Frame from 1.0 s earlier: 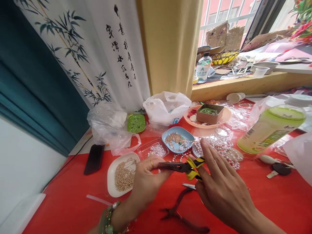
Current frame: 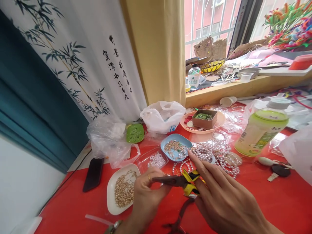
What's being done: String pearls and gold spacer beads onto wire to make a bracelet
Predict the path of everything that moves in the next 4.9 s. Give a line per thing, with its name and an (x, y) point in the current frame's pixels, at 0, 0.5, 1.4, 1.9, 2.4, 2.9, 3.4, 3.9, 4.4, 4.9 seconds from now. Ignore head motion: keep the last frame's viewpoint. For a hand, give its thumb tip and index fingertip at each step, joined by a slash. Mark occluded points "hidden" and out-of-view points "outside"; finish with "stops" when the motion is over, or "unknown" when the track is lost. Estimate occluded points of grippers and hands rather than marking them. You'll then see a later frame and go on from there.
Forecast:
yellow and black pliers: (190, 183) (191, 183) (184, 176) (211, 181) (239, 187) stops
pearl strand on wire: hidden hidden (162, 190) (165, 169) (161, 170) (159, 162) (157, 159) (161, 162) (162, 166) (163, 175)
yellow tweezers: (205, 183) (205, 183) (205, 183) (205, 183) (205, 183) (194, 168) (161, 159) (166, 159) (166, 163) (162, 159)
left hand: (172, 180)/(171, 186) (175, 185)/(173, 189) (172, 177)/(173, 174) (168, 172)/(167, 172) (163, 169)/(162, 169) (162, 168)/(160, 168) (156, 163)/(160, 159) (158, 165)/(163, 160) (162, 166)/(159, 166) (157, 161)/(156, 162)
right hand: (199, 184)/(194, 178) (200, 184)/(192, 176) (185, 179)/(191, 180) unknown

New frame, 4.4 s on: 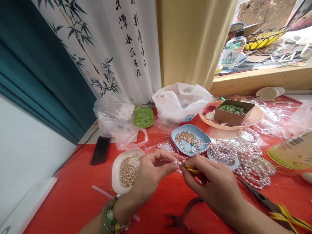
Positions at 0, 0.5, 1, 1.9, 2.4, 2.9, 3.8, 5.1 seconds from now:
pearl strand on wire: (178, 165) (181, 179) (171, 183) (165, 179) (163, 177) (170, 168) (168, 185) (165, 189)
yellow tweezers: (193, 170) (191, 166) (191, 165) (194, 168) (192, 167) (189, 167) (188, 167) (193, 175)
left hand: (178, 165)/(175, 164) (175, 159)/(172, 159) (176, 162)/(173, 160) (177, 165)/(176, 164) (177, 162)/(180, 161) (180, 165)/(180, 155) (181, 165)/(185, 159) (185, 174)/(188, 168)
right hand: (188, 166)/(188, 177) (189, 162)/(187, 168) (186, 161)/(185, 168) (187, 165)/(188, 175) (188, 162)/(187, 168) (189, 161)/(188, 164) (189, 162)/(188, 168) (189, 174)/(201, 187)

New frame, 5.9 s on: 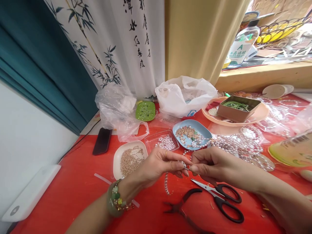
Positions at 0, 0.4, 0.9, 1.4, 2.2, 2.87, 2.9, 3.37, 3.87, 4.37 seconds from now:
pearl strand on wire: (166, 181) (166, 183) (166, 179) (181, 157) (170, 166) (157, 183) (156, 183) (172, 166) (163, 168) (186, 180)
yellow tweezers: (191, 169) (191, 171) (202, 154) (197, 158) (204, 160) (207, 145) (207, 145) (203, 168) (199, 188) (199, 188)
left hand: (187, 166)/(191, 164) (187, 168)/(192, 165) (184, 160)/(189, 159) (182, 157)/(186, 151) (181, 156)/(184, 157) (181, 154)/(189, 162) (182, 156)/(189, 163) (167, 168)/(171, 164) (160, 164)/(163, 160) (191, 175)/(190, 169)
right hand: (187, 169)/(198, 178) (189, 169)/(196, 179) (196, 158)/(204, 166) (181, 158)/(180, 165) (189, 159)/(190, 165) (198, 145)/(214, 156) (198, 145)/(215, 154) (187, 179)/(187, 178) outside unknown

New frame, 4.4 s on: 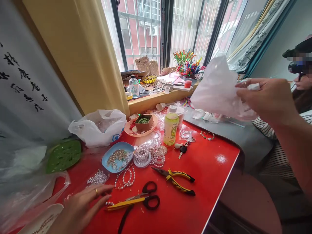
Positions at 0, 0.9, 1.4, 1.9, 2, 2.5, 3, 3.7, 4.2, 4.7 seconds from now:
white plastic bag with red print: (220, 91) (153, 126) (156, 136) (152, 136) stops
bracelet with green beads and pearl: (207, 136) (208, 136) (189, 150) (79, 201) (75, 200) (65, 195) (65, 195) (71, 193) (75, 195) (75, 196)
left hand: (109, 195)/(114, 189) (150, 133)/(147, 126) (151, 149)/(151, 138) (96, 198)/(103, 188) (91, 197)/(97, 189) (92, 198)/(91, 190) (92, 197)/(90, 190) (89, 187)/(98, 188) (91, 187)/(99, 182) (90, 186)/(94, 190)
right hand: (238, 90)/(234, 89) (210, 136)/(210, 133) (196, 150)/(196, 153) (103, 195)/(102, 198) (101, 192)/(99, 196) (102, 182)/(94, 188) (100, 182)/(94, 187) (100, 183)/(97, 187) (104, 183)/(101, 188) (102, 182)/(101, 189)

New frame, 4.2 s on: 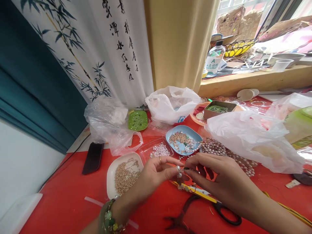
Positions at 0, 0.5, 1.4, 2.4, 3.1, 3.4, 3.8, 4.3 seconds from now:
bracelet with green beads and pearl: (181, 175) (180, 175) (167, 157) (168, 154) (162, 158) (162, 159) (166, 161) (168, 161)
small dark-handled pliers: (183, 219) (183, 219) (183, 219) (183, 219) (183, 219) (180, 220) (202, 183) (191, 180)
left hand: (179, 168)/(183, 166) (178, 167)/(178, 171) (156, 146)/(156, 145) (160, 147)/(156, 147) (160, 150)/(162, 150) (161, 151)/(161, 151) (164, 154)/(161, 152) (166, 158)/(165, 155)
right hand: (188, 169)/(186, 174) (186, 167)/(184, 173) (183, 159)/(178, 160) (187, 150)/(183, 151) (200, 233)/(186, 210) outside/(184, 207) (212, 202)/(199, 179) (201, 204)/(185, 175)

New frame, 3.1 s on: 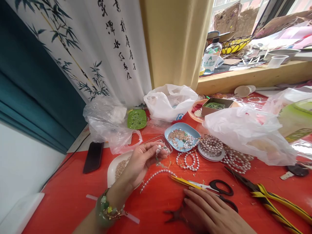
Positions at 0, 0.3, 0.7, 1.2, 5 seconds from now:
bracelet with green beads and pearl: (161, 154) (161, 155) (165, 157) (167, 157) (169, 172)
small dark-handled pliers: (178, 215) (179, 215) (201, 179) (189, 178) (176, 211)
left hand: (158, 146)/(160, 146) (159, 147)/(160, 147) (163, 150)/(160, 148) (164, 154)/(163, 151) (172, 164)/(179, 160)
right hand: (199, 224)/(185, 203) outside/(183, 200) (209, 195)/(197, 174) (199, 196)/(183, 170) unknown

